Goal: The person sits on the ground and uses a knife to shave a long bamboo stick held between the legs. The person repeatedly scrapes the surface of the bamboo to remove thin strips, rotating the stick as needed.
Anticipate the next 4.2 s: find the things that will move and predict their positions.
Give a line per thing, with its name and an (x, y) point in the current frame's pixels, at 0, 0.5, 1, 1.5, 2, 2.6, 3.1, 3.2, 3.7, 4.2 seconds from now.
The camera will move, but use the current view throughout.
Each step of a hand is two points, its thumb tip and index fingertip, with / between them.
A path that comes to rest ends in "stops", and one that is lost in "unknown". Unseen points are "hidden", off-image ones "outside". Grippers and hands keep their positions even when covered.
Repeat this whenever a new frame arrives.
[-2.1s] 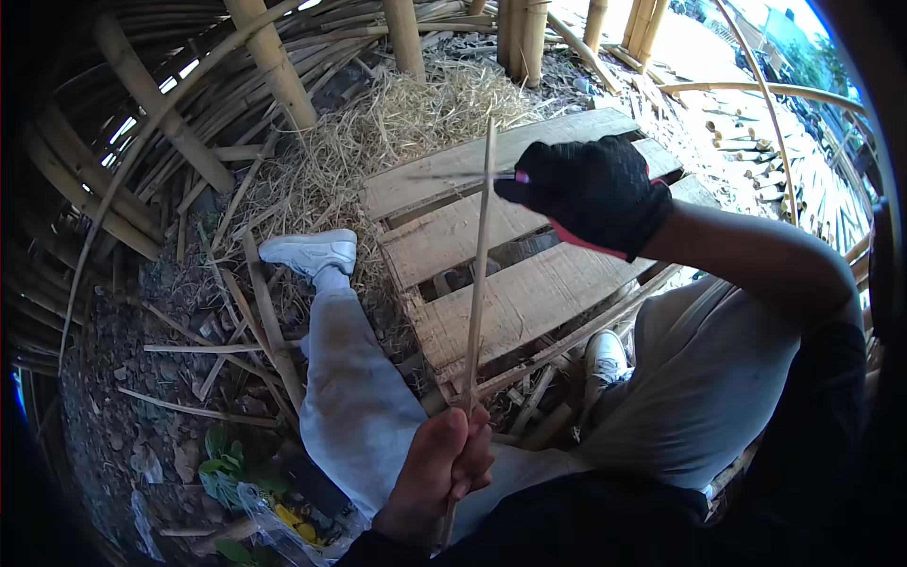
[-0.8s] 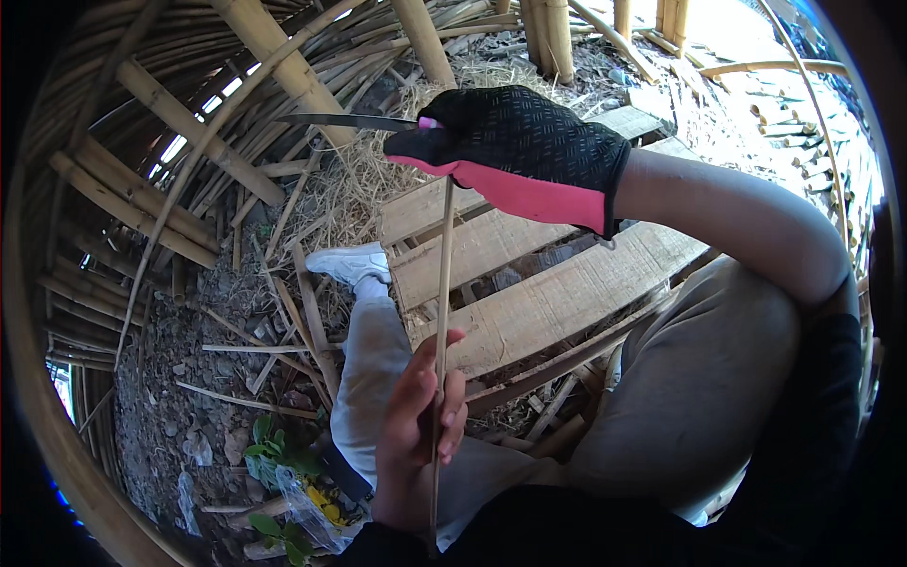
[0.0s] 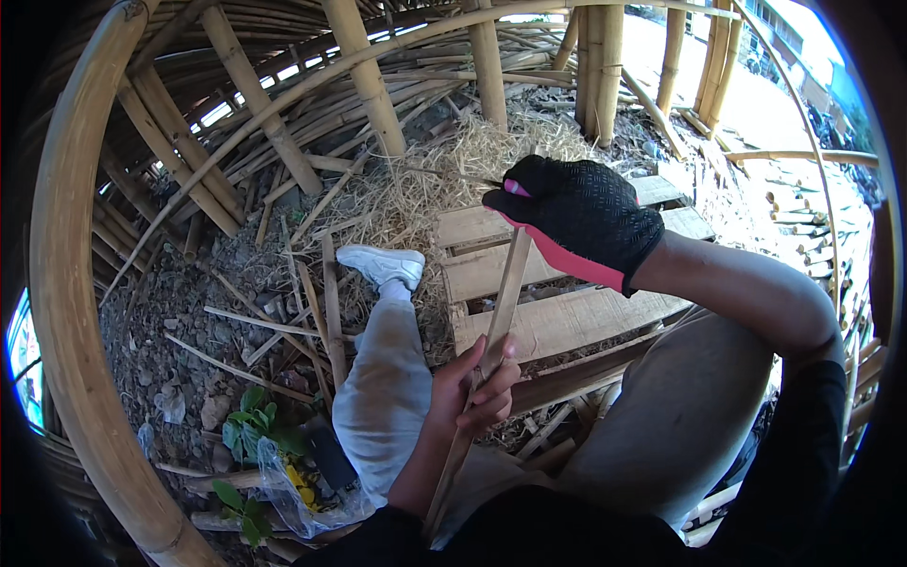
long flat bamboo strip: (492, 354) (464, 327) (451, 294) (424, 289) (435, 305) (416, 295) (421, 300) (418, 299) (416, 299) (411, 300)
knife with pink handle: (485, 181) (467, 247) (474, 234) (451, 241) (451, 242) (412, 301) (421, 279) (437, 197) (417, 240) (408, 240)
left hand: (474, 335)/(501, 357) (450, 324)/(474, 335) (445, 266)/(466, 278) (409, 288)/(433, 288) (419, 296)/(443, 303) (400, 305)/(424, 313) (405, 311)/(431, 320) (401, 309)/(427, 319) (400, 313)/(424, 324) (397, 312)/(419, 323)
right hand: (517, 212)/(493, 197) (500, 272)/(480, 255) (478, 256)/(478, 249) (473, 255)/(483, 248) (453, 258)/(471, 253) (424, 279)/(439, 270) (430, 244)/(439, 226) (444, 194)/(454, 183) (427, 208)/(442, 202) (412, 219)/(426, 201)

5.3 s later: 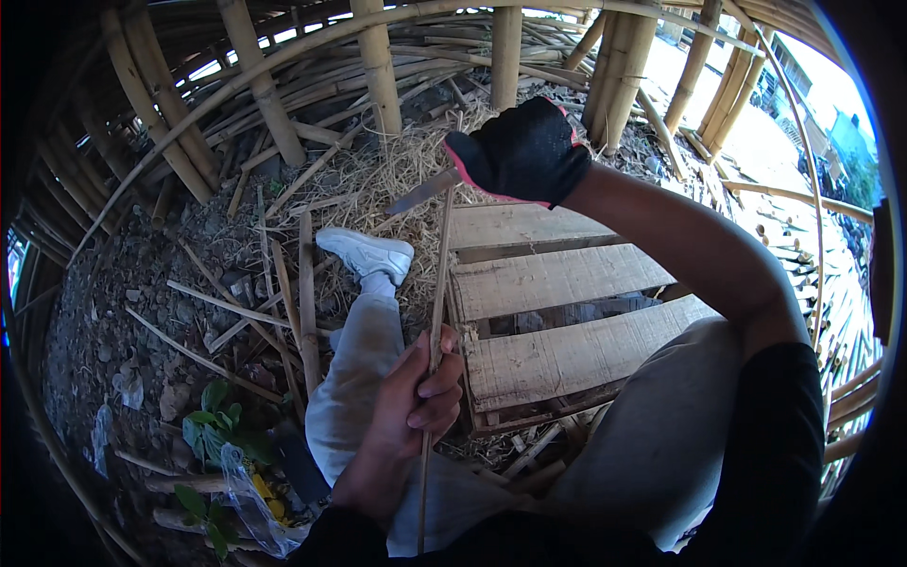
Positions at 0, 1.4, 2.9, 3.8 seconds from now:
long flat bamboo strip: (437, 326) (433, 320) (431, 320) (416, 314)
knife with pink handle: (442, 181) (425, 282) (435, 266) (421, 241)
left hand: (417, 333)/(445, 347) (416, 332)/(440, 346) (416, 325)/(437, 337) (401, 327)/(414, 338)
right hand: (455, 135)/(485, 134) (459, 282)/(497, 259) (468, 256)/(501, 236) (440, 256)/(484, 225)

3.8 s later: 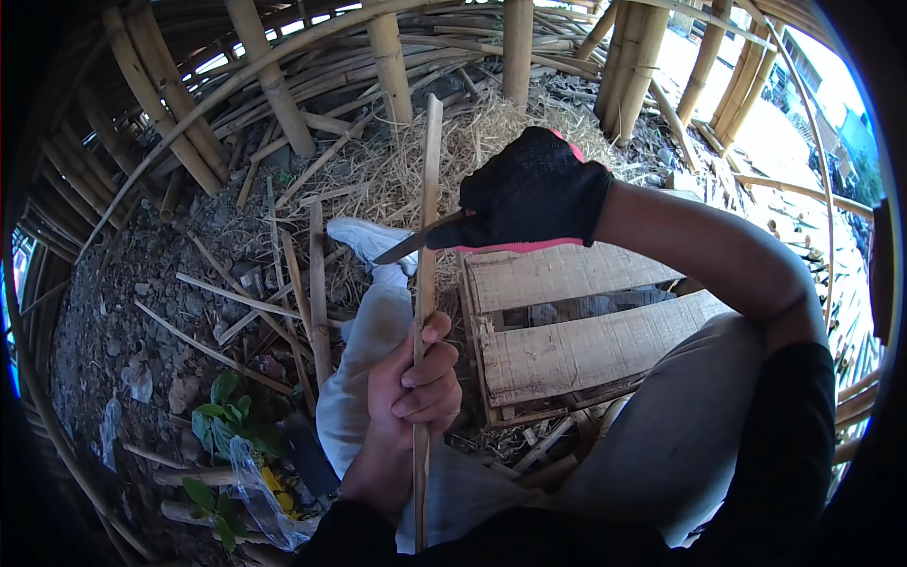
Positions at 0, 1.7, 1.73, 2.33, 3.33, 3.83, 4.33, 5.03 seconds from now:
long flat bamboo strip: (425, 309) (476, 318) (472, 318) (442, 311) (441, 317) (440, 316) (435, 315) (444, 317)
knife with pink handle: (429, 234) (501, 100) (501, 103) (443, 321) (443, 200) (436, 276) (451, 186) (436, 282)
left hand: (410, 323)/(424, 334) (458, 343)/(475, 360) (454, 343)/(471, 359) (425, 338)/(438, 352) (427, 335)/(440, 351) (427, 337)/(439, 355) (410, 324)/(442, 344) (421, 327)/(454, 348)
right hand: (450, 249)/(494, 216) (511, 122)/(517, 117) (510, 129)/(511, 117) (476, 314)/(496, 283) (474, 225)/(503, 211) (475, 247)/(494, 228) (468, 228)/(508, 205) (467, 250)/(507, 227)

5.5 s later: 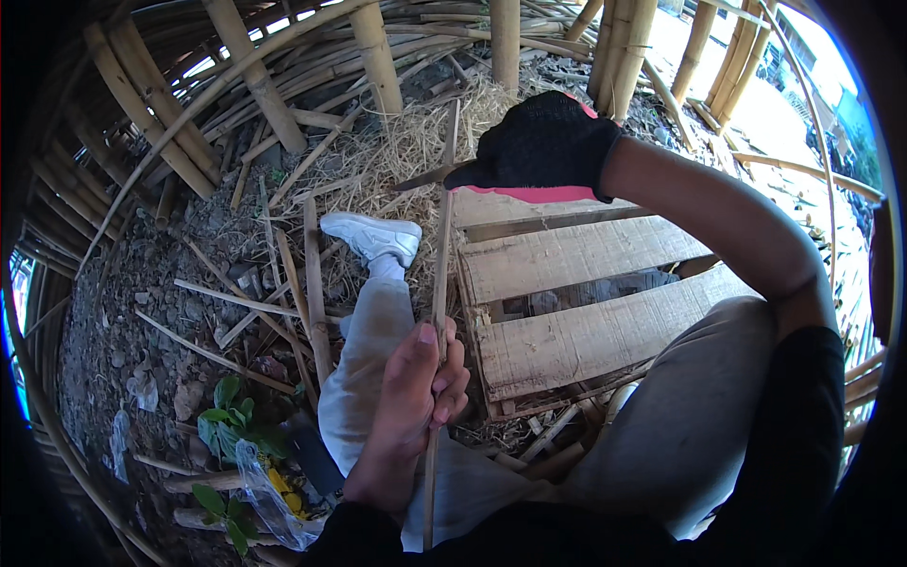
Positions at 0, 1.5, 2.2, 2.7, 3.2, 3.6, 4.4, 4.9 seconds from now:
knife with pink handle: (444, 173) (438, 210) (529, 75) (429, 198) (423, 294) (429, 158) (448, 119) (455, 105)
left hand: (419, 324)/(454, 339) (413, 326)/(449, 343) (411, 327)/(447, 346) (413, 326)/(434, 343) (409, 329)/(432, 350) (415, 327)/(437, 348) (418, 324)/(439, 349) (424, 329)/(445, 356)
right hand: (461, 207)/(516, 189) (461, 194)/(505, 170) (511, 82)/(554, 89) (473, 220)/(456, 203) (453, 281)/(471, 250) (454, 200)/(480, 184) (456, 150)/(500, 140) (489, 123)/(532, 113)

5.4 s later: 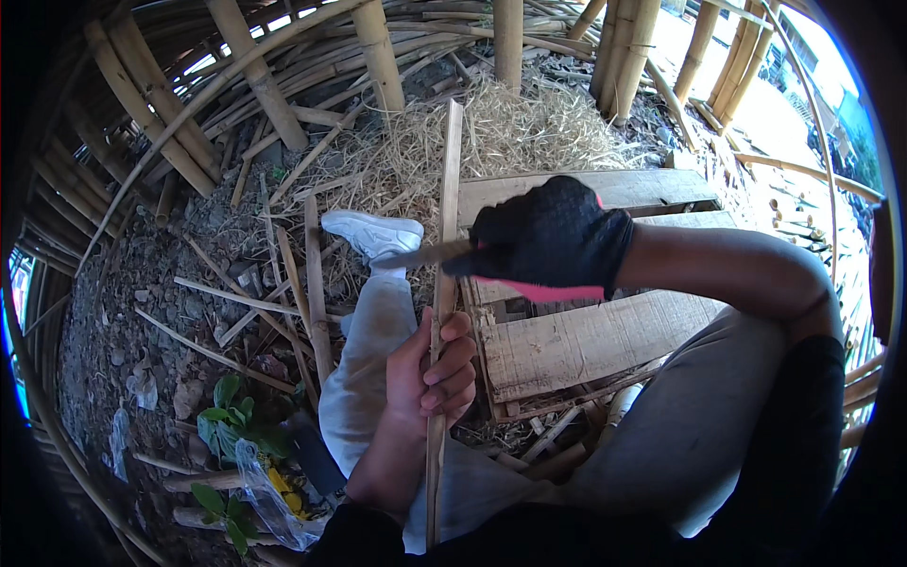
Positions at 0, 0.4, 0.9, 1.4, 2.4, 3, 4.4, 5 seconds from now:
long flat bamboo strip: (444, 312) (442, 312) (427, 306) (432, 307) (437, 308) (448, 304) (473, 308) (477, 309)
knife with pink handle: (439, 252) (438, 296) (433, 264) (429, 196) (439, 165) (516, 81) (474, 177) (494, 109)
left hand: (433, 316)/(443, 333) (436, 315)/(440, 338) (431, 316)/(427, 338) (432, 317)/(432, 339) (441, 319)/(437, 341) (431, 310)/(452, 338) (449, 327)/(480, 355) (450, 324)/(482, 352)
right hand: (469, 266)/(493, 244) (461, 277)/(490, 258) (462, 265)/(494, 246) (448, 215)/(503, 198) (455, 136)/(520, 132) (517, 107)/(531, 103) (491, 147)/(550, 186) (498, 136)/(544, 180)

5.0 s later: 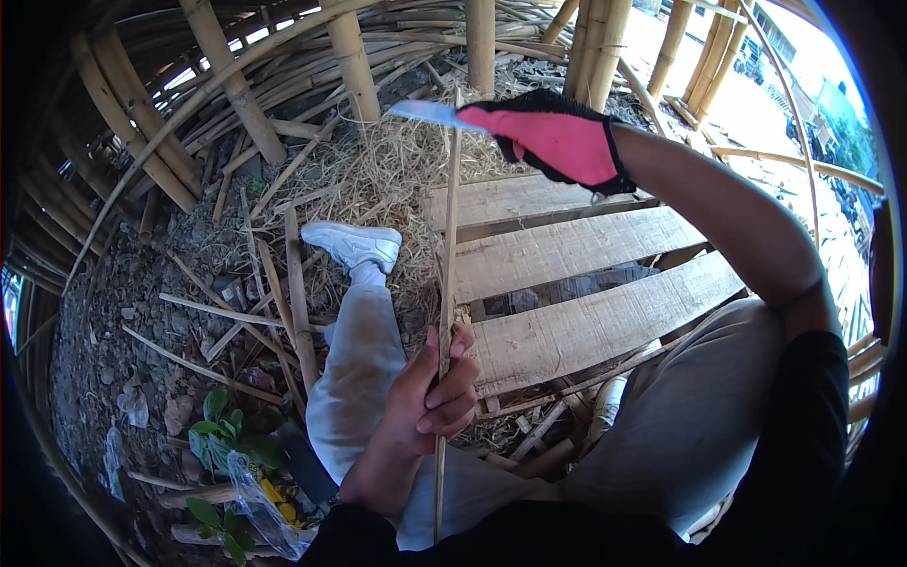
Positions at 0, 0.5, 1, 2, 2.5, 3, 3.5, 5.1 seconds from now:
knife with pink handle: (452, 116) (445, 128) (430, 169) (439, 221) (439, 276) (426, 214) (434, 181) (421, 239)
left hand: (422, 325)/(454, 350) (423, 327)/(454, 352) (418, 328)/(448, 353) (420, 328)/(453, 352) (414, 329)/(448, 350) (418, 331)/(438, 366) stops
right hand: (456, 141)/(505, 181) (448, 140)/(498, 184) (449, 171)/(504, 201) (458, 188)/(514, 222) (452, 228)/(512, 263) (460, 235)/(518, 265) (461, 232)/(487, 258) (451, 250)/(488, 279)

